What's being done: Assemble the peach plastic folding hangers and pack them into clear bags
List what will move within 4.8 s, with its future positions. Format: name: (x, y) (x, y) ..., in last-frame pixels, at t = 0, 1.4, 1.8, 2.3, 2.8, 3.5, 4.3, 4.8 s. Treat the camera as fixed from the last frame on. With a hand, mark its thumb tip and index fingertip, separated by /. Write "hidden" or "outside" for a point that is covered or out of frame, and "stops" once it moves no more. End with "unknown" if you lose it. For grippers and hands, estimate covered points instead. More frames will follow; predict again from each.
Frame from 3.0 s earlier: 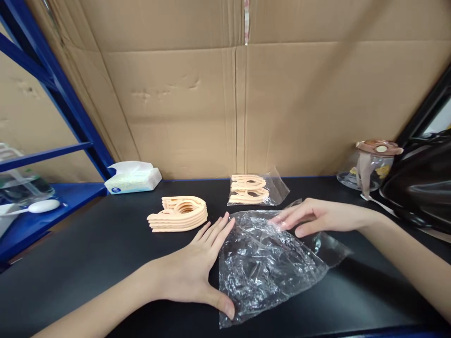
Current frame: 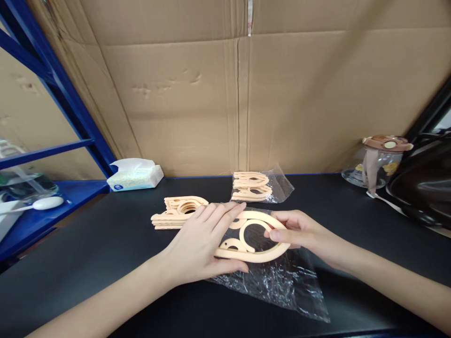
clear plastic bag: (271, 274) (261, 258) (260, 255) (260, 257) (259, 257) (256, 259) (256, 260) (256, 254)
peach folding hanger: (248, 235) (295, 229) (276, 229) (254, 226) (243, 224) (239, 227) stops
left hand: (249, 274)/(246, 206) (228, 249)/(242, 222) (230, 251)/(242, 223) (230, 253)/(245, 226) (232, 254)/(245, 226) (229, 244)/(239, 219) (232, 246)/(247, 228) (199, 228)/(202, 193)
right hand: (267, 235)/(265, 238) (301, 249)/(281, 210) (285, 249)/(270, 212) (273, 234)/(264, 206) (267, 230)/(259, 203) (261, 234)/(255, 205) (261, 232)/(253, 206) (277, 213)/(264, 202)

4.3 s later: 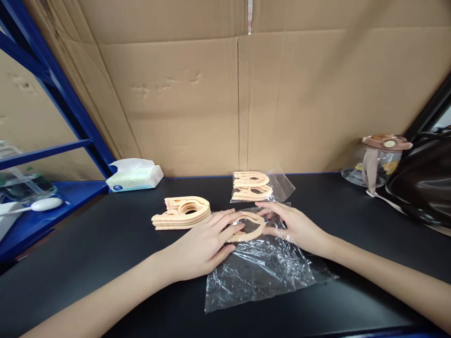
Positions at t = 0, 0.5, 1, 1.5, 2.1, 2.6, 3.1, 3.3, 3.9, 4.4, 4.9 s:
peach folding hanger: (183, 209) (183, 209) (182, 208) (241, 239) (245, 227) (245, 227) (245, 228) (250, 230) (315, 215) (287, 253) (277, 259)
left hand: (234, 246)/(249, 228) (200, 229)/(203, 193) (188, 221)/(189, 195) (247, 268)/(244, 213) (233, 248)/(234, 204) (232, 245)/(236, 202) (234, 250)/(236, 205) (242, 256)/(239, 206) (232, 251)/(247, 225) (236, 287)/(249, 228) (234, 293)/(247, 229)
right hand: (263, 232)/(255, 206) (279, 213)/(265, 202) (282, 207)/(273, 200) (267, 230)/(254, 226) (268, 218)/(270, 234) (268, 220)/(271, 234) (267, 227)/(260, 218) (264, 259)/(254, 210) (330, 225)/(298, 189) (305, 272)/(268, 219) (309, 270)/(272, 218)

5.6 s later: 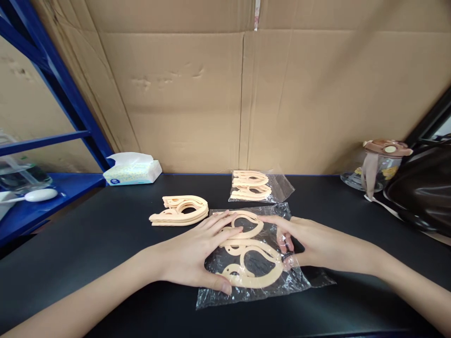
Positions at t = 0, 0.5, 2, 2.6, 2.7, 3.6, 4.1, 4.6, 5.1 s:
peach folding hanger: (252, 263) (243, 262) (241, 270) stops
peach folding hanger: (181, 208) (181, 208) (192, 206) (245, 239) (244, 239) (246, 232) stops
right hand: (284, 264)/(257, 218) (278, 256)/(257, 214) (278, 225)/(268, 210) (268, 243)/(280, 251) (268, 243)/(271, 249) (269, 240)/(269, 243) (269, 240)/(269, 242) (269, 238)/(272, 244) (265, 259)/(255, 205)

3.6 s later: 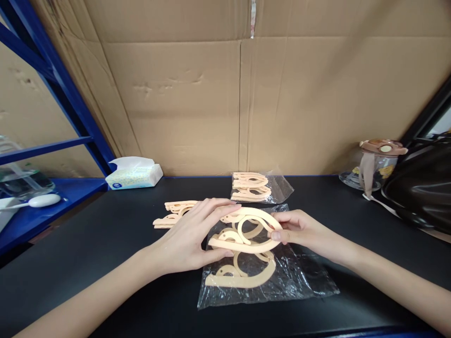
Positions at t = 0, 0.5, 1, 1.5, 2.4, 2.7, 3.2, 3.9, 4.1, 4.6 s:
clear plastic bag: (259, 263) (259, 263) (259, 263) (259, 263) (259, 263) (263, 257) (272, 270) (271, 266) (270, 265) (267, 264)
peach folding hanger: (247, 231) (248, 232) (248, 229) (249, 229) (309, 226) (311, 231) (292, 234) (252, 231) (247, 233) (244, 232)
left hand: (233, 251)/(241, 208) (230, 249)/(242, 209) (230, 247)/(242, 209) (233, 247)/(242, 207) (206, 220)/(228, 218) (201, 222)/(228, 218) (210, 223)/(234, 225) (221, 224)/(230, 222) (221, 222)/(230, 221) (214, 219)/(229, 216)
right hand: (269, 238)/(269, 241) (269, 238)/(269, 240) (270, 237)/(272, 242) (266, 257)/(255, 205) (330, 245)/(307, 217) (334, 249)/(304, 221) (311, 252)/(289, 224) (272, 240)/(267, 207) (266, 244)/(262, 207) (262, 244)/(260, 209)

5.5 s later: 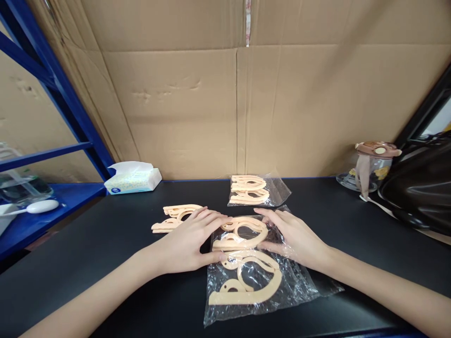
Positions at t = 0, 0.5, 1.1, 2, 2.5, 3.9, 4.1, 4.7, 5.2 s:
clear plastic bag: (261, 266) (260, 261) (260, 261) (260, 261) (263, 264) (256, 249) (255, 250) (258, 250) (259, 247)
peach folding hanger: (240, 233) (239, 223) stops
peach folding hanger: (175, 217) (175, 217) (189, 213) (253, 245) (324, 234) (248, 258) stops
peach folding hanger: hidden hidden (182, 221) (182, 221) (182, 221) (182, 221) (182, 221) (182, 221) (193, 202)
left hand: (227, 257)/(236, 222) (193, 238)/(199, 194) (185, 224)/(187, 196) (243, 280)/(243, 215) (224, 308)/(247, 247) (205, 275)/(236, 226) (207, 275)/(233, 224) (183, 236)/(189, 198) (198, 214)/(197, 194)
right hand: (260, 245)/(255, 212) (283, 215)/(265, 199) (281, 210)/(271, 200) (266, 266)/(253, 214) (346, 245)/(309, 221) (280, 277)/(272, 252) (273, 274)/(264, 251) (281, 245)/(269, 247) (284, 206)/(282, 207)

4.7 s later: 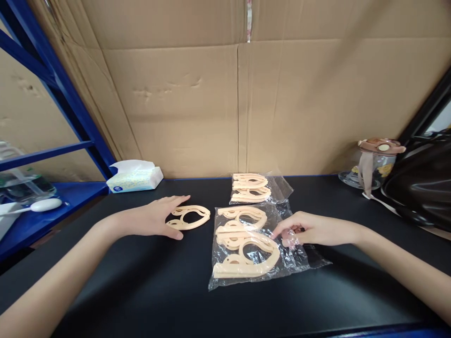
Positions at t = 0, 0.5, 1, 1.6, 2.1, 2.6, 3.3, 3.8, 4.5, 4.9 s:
peach folding hanger: (186, 217) (196, 199) (247, 237) (249, 227) (253, 230) (301, 211) (286, 230) (311, 233) (266, 228) (254, 228)
left hand: (185, 233)/(191, 195) (200, 211)/(199, 191) (240, 260)/(247, 218) (235, 250)/(239, 200) (240, 256)/(242, 206) (230, 241)/(231, 198) unknown
right hand: (284, 241)/(272, 243) (287, 202)/(284, 204) (272, 234)/(277, 230) (272, 222)/(273, 235) (268, 254)/(258, 204) (310, 228)/(287, 194) (304, 249)/(276, 218) (332, 247)/(295, 221) (284, 246)/(269, 212) (283, 235)/(266, 200)

